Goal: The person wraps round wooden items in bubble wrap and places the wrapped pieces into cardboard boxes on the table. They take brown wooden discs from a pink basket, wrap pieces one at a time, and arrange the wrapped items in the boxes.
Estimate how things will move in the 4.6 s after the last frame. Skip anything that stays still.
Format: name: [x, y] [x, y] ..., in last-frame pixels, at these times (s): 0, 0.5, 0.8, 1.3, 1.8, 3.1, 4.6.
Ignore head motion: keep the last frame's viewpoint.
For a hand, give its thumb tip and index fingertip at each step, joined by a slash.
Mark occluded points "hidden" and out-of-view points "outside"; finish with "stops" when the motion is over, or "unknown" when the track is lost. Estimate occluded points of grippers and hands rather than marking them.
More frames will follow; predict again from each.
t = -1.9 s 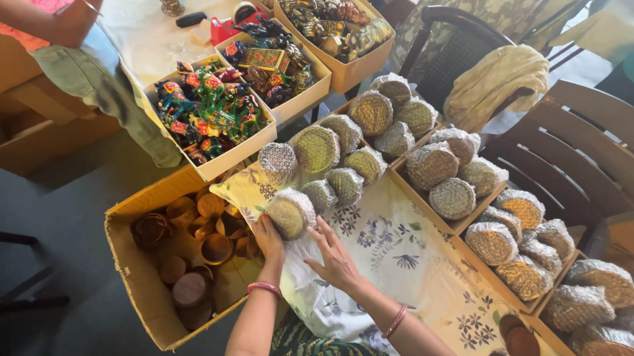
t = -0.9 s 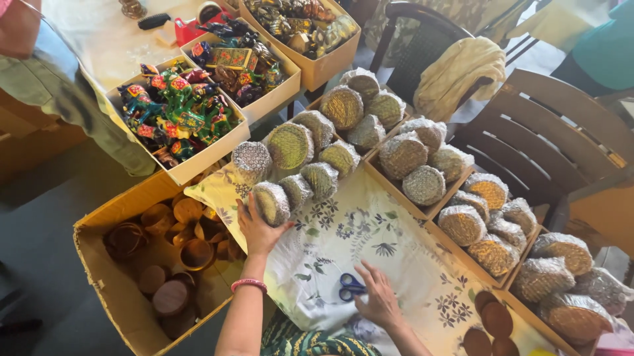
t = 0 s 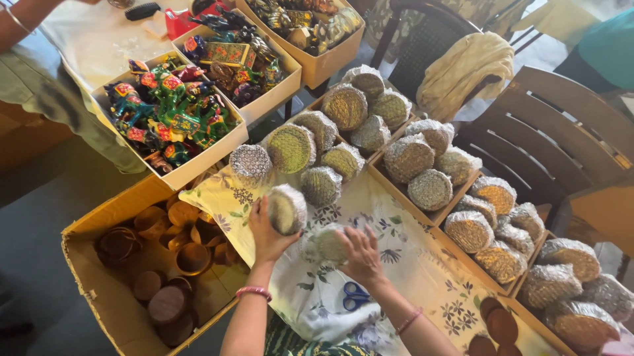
large bubble-wrapped round piece: [286, 210] [297, 201] [295, 200] [318, 193] [316, 193] [313, 189] [316, 184]
small bubble-wrapped round piece: [328, 244] [355, 235] stops
medium greenish bubble-wrapped round piece: [321, 186] [321, 186] [314, 181] [371, 200] [356, 207] [284, 212] [286, 202]
left hand: [299, 234]/[262, 196] [316, 225]/[270, 190] [310, 222]/[269, 189] [332, 216]/[295, 181] [328, 223]/[289, 184] [302, 229]/[263, 198] [302, 221]/[268, 190]
right hand: [333, 264]/[339, 231] [332, 239]/[345, 198] [326, 200]/[313, 166] [368, 224]/[386, 185] [352, 232]/[370, 196] [319, 217]/[319, 181] [319, 217]/[340, 180]

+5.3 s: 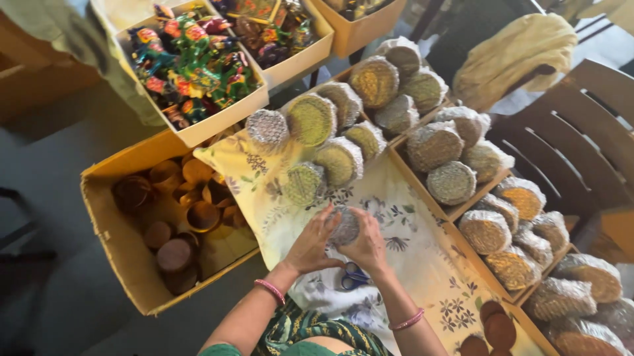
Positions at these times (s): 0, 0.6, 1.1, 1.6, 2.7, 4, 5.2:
small bubble-wrapped round piece: [343, 225] [272, 204] [291, 197] stops
blue-handled scissors: [359, 278] [356, 281] [354, 283] [434, 245] stops
round wooden coaster holder: [157, 234] [157, 234] [157, 234] [157, 234] [157, 234] [173, 228] [449, 287]
left hand: [345, 270]/[340, 215] [291, 223]/[250, 187] [318, 256]/[314, 236] [302, 292]/[301, 260] [189, 250]/[175, 237] [189, 223]/[182, 221] [407, 295]/[424, 291]
right hand: [338, 246]/[352, 209] [321, 268]/[328, 241] [370, 300]/[369, 285] [347, 304]/[361, 277] [345, 294]/[357, 277] [347, 285]/[359, 267] outside

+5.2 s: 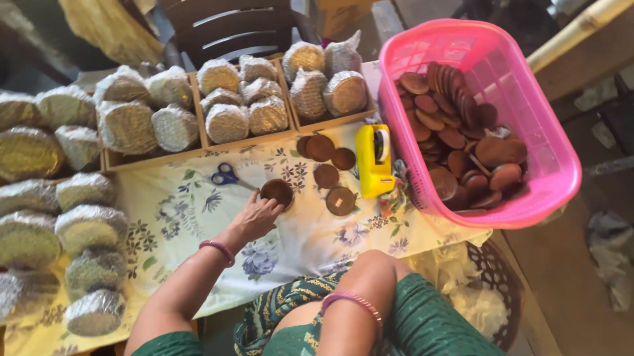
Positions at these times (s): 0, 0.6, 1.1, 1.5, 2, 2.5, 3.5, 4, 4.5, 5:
round wooden coaster holder: [276, 194] [304, 194] [304, 194] [296, 192] [294, 189] [281, 200] [284, 191] [292, 191] [280, 195] [288, 195]
small pale green cloth: [394, 201] [400, 216] [400, 245] [323, 194] [273, 191] [285, 180] [295, 185] [279, 195] [294, 180] [276, 199]
left hand: [272, 226]/[277, 209] outside outside [306, 212]/[303, 203] [271, 193]/[279, 194] [275, 188]/[285, 192] [270, 186]/[278, 191] stops
right hand: [263, 354]/[257, 340] [392, 219]/[416, 188] [390, 243]/[401, 224] [326, 203]/[322, 194] [273, 220]/[274, 197] [281, 203]/[290, 179] [293, 218]/[293, 187] [287, 224]/[284, 190] [282, 213]/[286, 184] [281, 227]/[281, 196]

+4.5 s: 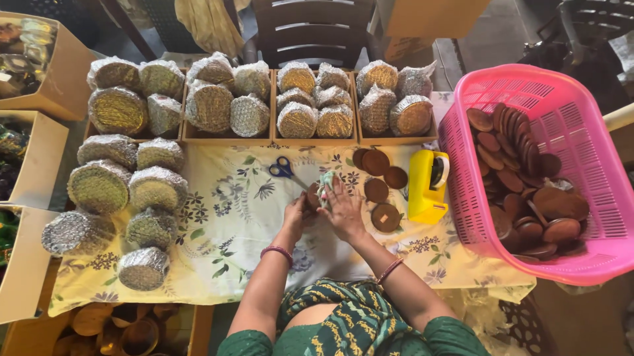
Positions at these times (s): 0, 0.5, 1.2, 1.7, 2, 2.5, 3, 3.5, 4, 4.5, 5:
blue-handled scissors: [287, 172] [287, 172] [287, 172] [287, 172] [287, 172] [287, 172] [287, 172] [287, 172] [287, 172] [287, 172] [264, 172]
round wooden coaster holder: [313, 199] [320, 199] [310, 205] [320, 197] [321, 197] [312, 199] [317, 196] [312, 199] [317, 189] [324, 187] [330, 194]
small pale green cloth: [326, 185] [309, 203] [311, 194] [310, 202] [309, 199] [320, 193] [306, 205] [319, 193] [318, 195] [332, 183] [332, 197]
left hand: [302, 193]/[309, 198] [300, 194]/[309, 197] [302, 196]/[311, 197] [301, 195]/[309, 199] [302, 195]/[311, 198] [298, 196]/[308, 198] [298, 196]/[306, 195] [298, 196]/[307, 199] [301, 184]/[311, 180] [328, 201]/[331, 195] [296, 194]/[287, 176]
right hand: [315, 217]/[319, 188] [313, 230]/[314, 200] [314, 218]/[313, 197] [316, 218]/[313, 198] [315, 219]/[313, 198] [317, 211]/[320, 201] [320, 210]/[312, 197] [326, 208]/[315, 197] [328, 202]/[323, 189] [332, 190]/[329, 178] [326, 211]/[328, 199]

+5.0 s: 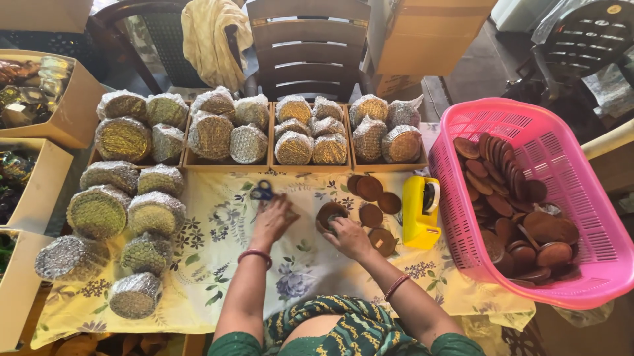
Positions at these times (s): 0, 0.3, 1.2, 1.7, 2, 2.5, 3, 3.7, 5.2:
blue-handled scissors: [267, 196] [224, 209] [221, 214] stops
round wooden coaster holder: [332, 217] [332, 218] [318, 223] [319, 224] [318, 225] [319, 221] [320, 228] stops
small pale green cloth: [334, 220] [334, 220] [312, 220] [318, 221] [324, 211] [335, 192] [328, 204] [328, 204] [319, 203]
left hand: [298, 218]/[289, 201] [255, 215]/[246, 210] [304, 210]/[318, 213] [307, 214]/[315, 215] [306, 216]/[315, 213] [316, 212]/[315, 196] [319, 224]/[324, 218] [318, 223]/[318, 220] [317, 221]/[316, 218]
right hand: [328, 233]/[330, 222] [338, 237]/[330, 225] [315, 249]/[312, 228] [318, 236]/[320, 230] [318, 239]/[317, 233] [331, 211]/[335, 193] [333, 220]/[330, 209] [334, 219]/[327, 207] [334, 222]/[324, 208]

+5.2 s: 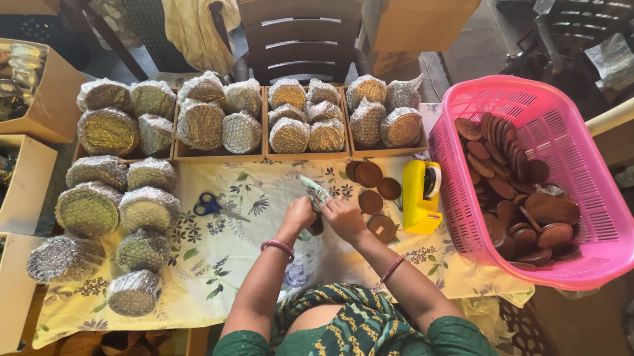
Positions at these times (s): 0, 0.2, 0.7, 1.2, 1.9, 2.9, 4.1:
left hand: [313, 209]/[313, 206] [313, 209]/[315, 205] [314, 207]/[312, 205] [313, 209]/[313, 206] [312, 211]/[314, 208] [313, 211]/[313, 208] [328, 229]/[321, 195]

